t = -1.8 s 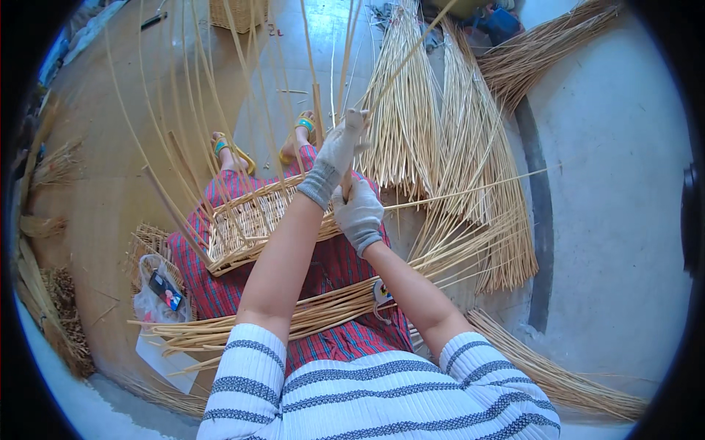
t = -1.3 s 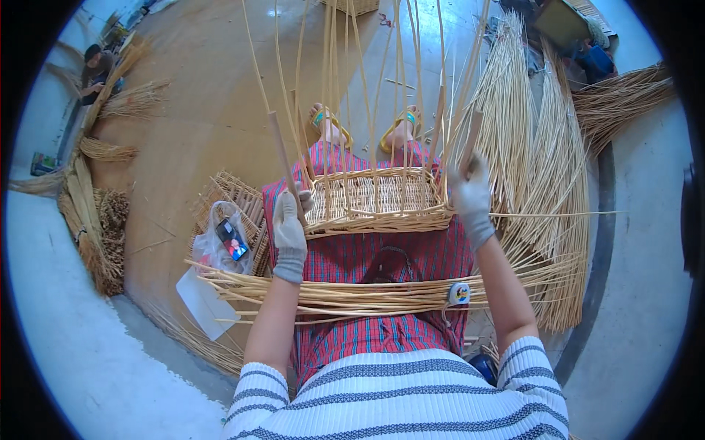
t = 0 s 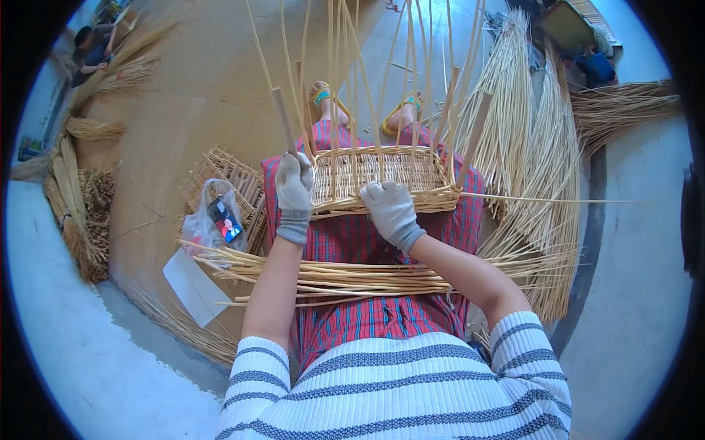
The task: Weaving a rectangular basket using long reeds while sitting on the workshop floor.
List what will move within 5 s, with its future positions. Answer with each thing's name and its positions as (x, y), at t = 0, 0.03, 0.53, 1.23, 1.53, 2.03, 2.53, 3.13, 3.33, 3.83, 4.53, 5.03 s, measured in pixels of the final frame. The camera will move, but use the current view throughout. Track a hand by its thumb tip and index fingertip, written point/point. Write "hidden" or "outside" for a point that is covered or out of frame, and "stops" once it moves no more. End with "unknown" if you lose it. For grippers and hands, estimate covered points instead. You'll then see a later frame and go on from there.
long weaving reed: hidden hidden hidden hidden hidden (389, 272) (433, 224) (500, 206) (499, 213) (498, 187) (459, 195) (504, 188)
left hand: (287, 154)/(303, 167) (288, 154)/(305, 169) (327, 168)/(288, 145) (321, 165)/(334, 151) (327, 173)/(339, 153) (325, 198)/(349, 177) (332, 192)/(351, 177) (332, 172)/(358, 151) (336, 161)/(343, 132) (365, 198)/(362, 198) (373, 183)/(366, 184) (404, 174)/(394, 180)
right hand: (370, 204)/(364, 192) (370, 203)/(364, 193) (369, 203)/(362, 190) (359, 198)/(358, 196) (364, 204)/(361, 195) (385, 270)/(388, 264) (376, 242)/(368, 236) (471, 198)/(474, 195) (472, 205)/(475, 202) (456, 182)/(459, 180) (468, 178)/(449, 185) (470, 183)/(460, 184)

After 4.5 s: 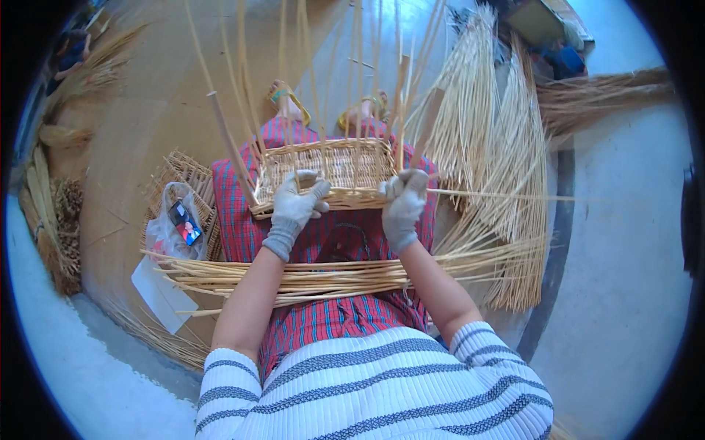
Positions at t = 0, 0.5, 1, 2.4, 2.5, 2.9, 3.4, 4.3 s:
long weaving reed: (413, 189) (462, 181) (366, 67) hidden hidden hidden hidden hidden
long weaving reed: hidden hidden hidden (319, 245) (325, 226) (382, 200) (408, 189) (428, 189)
left hand: (325, 179)/(319, 181) (357, 170)/(349, 176) (362, 176)/(360, 188) (289, 213)/(283, 189) (292, 226)/(286, 203) (267, 220)/(266, 211) (262, 207)/(256, 189) (253, 191)/(245, 180)
right hand: (422, 171)/(403, 179) (425, 177)/(415, 178) (354, 113)/(355, 82) (348, 244)/(354, 239) (380, 208)/(384, 203) (407, 193)/(407, 190) (411, 188)/(413, 189) (396, 189)/(398, 191)

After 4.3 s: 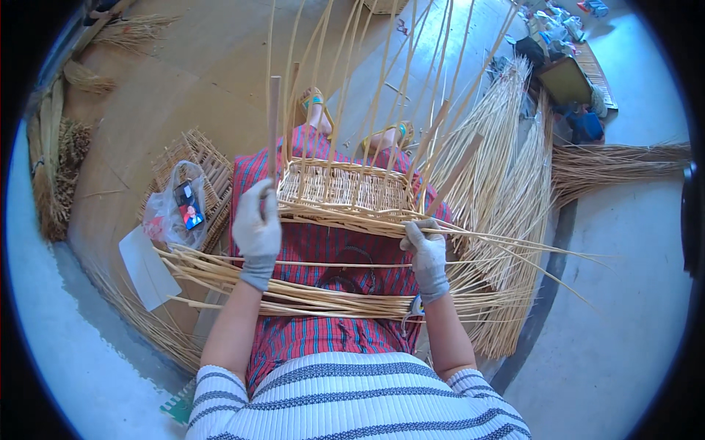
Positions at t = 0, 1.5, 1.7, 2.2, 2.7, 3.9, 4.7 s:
long weaving reed: (441, 230) (465, 212) (459, 212) (427, 212) (473, 236) hidden hidden
long weaving reed: (342, 265) (342, 265) (342, 265) (342, 265) (342, 265) (365, 260) (364, 415)
left hand: (272, 194)/(267, 181) (322, 199)/(311, 208) (307, 182)/(302, 176) (354, 205)/(352, 215) (369, 203)/(357, 208) (379, 238)/(380, 215) (267, 208)/(261, 183)
right hand: (410, 224)/(412, 226) (404, 247)/(366, 252) (431, 218)/(398, 223) (408, 214)/(416, 206) (451, 230)/(443, 223) (376, 265)/(380, 254) (233, 309)/(237, 294)

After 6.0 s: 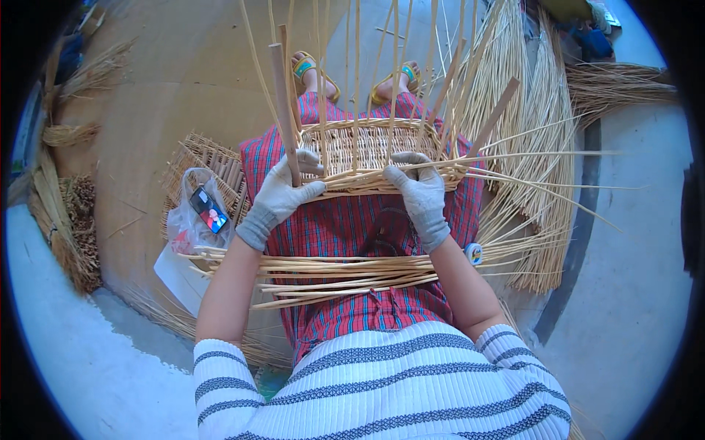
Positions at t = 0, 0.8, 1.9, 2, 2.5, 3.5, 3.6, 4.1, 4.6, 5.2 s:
rectangular wicker basket: (369, 156) (368, 155) (374, 157) (371, 156) (377, 154) (376, 165) (389, 173) (421, 179) (392, 161) (403, 166)
long weaving reed: (441, 164) (444, 173) (362, 40) (482, 177) (511, 173) hidden hidden hidden hidden hidden
left hand: (324, 188)/(317, 160) (320, 163)/(306, 165) (354, 164)/(349, 169) (361, 163)/(349, 157) (393, 152)/(385, 146) (294, 197)/(294, 183) (338, 265)/(326, 208) (396, 240)/(383, 188) (284, 145)/(331, 160) (309, 180)/(342, 188)
right hand: (388, 170)/(397, 163) (405, 166)/(399, 162) (381, 97)/(391, 63) (445, 152)/(447, 139) (466, 163)/(470, 163) (419, 194)/(419, 160) (435, 169)/(433, 129) (397, 228)/(424, 182) (402, 211)/(427, 182) (435, 192)/(434, 191)

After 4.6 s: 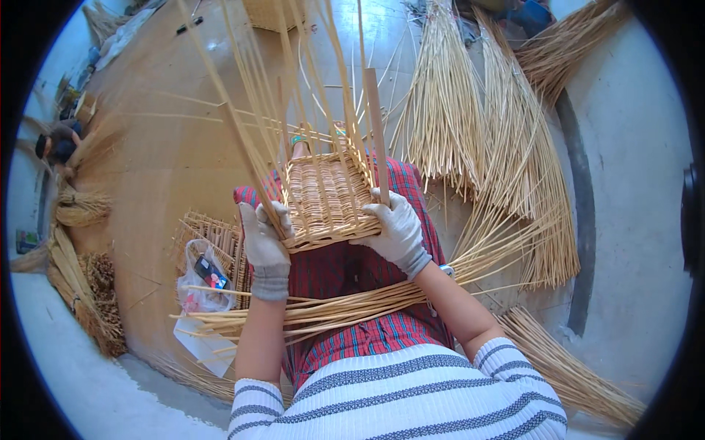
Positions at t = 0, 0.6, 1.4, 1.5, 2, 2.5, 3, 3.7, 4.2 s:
long weaving reed: hidden hidden hidden hidden (439, 246) (486, 232) (462, 221) (375, 182) (396, 193)
tape measure: (445, 271) (445, 271) (445, 271) (437, 281) (384, 306) stops
left hand: (238, 205)/(278, 210) (255, 227)/(286, 229) (309, 268)/(297, 249) (334, 307)/(329, 293) (340, 281)/(333, 279) (295, 214)/(330, 168) (313, 192)/(310, 158) (358, 206)/(359, 209) (361, 215)/(356, 208)
right hand: (356, 240)/(368, 208) (371, 214)/(373, 214) (428, 240)/(434, 221) (428, 279)/(434, 262) (474, 227)/(470, 216) (472, 222)/(478, 216) (447, 221)/(451, 213) (382, 158)/(375, 133) (400, 190)/(410, 169)

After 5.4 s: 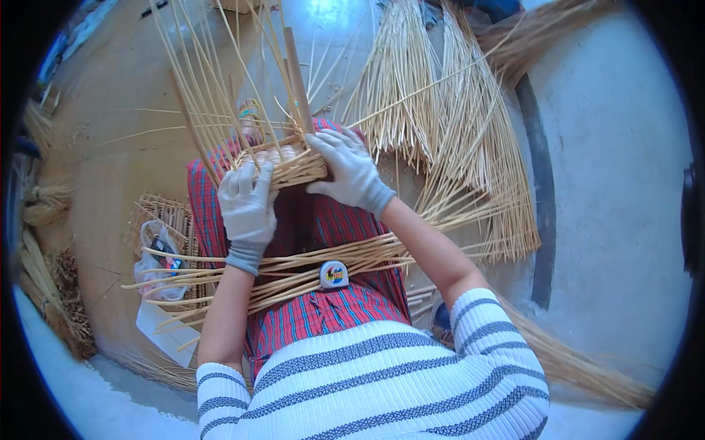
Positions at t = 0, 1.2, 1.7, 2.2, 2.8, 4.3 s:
rectangular wicker basket: (275, 163) (267, 170) (262, 176) (261, 176) (262, 172) (267, 172)
long weaving reed: (408, 97) (408, 97) (408, 97) (382, 100) (400, 98) (184, 202)
left hand: (271, 194)/(267, 160) (324, 185)/(325, 155) (310, 190)/(310, 155) (299, 191)/(299, 149) (311, 188)/(302, 145) (295, 171)/(282, 150)
right hand: (311, 188)/(315, 139) (306, 80)/(298, 110) (284, 119)/(293, 117) (324, 175)/(310, 156) (323, 167)/(316, 153) (232, 186)/(243, 181)

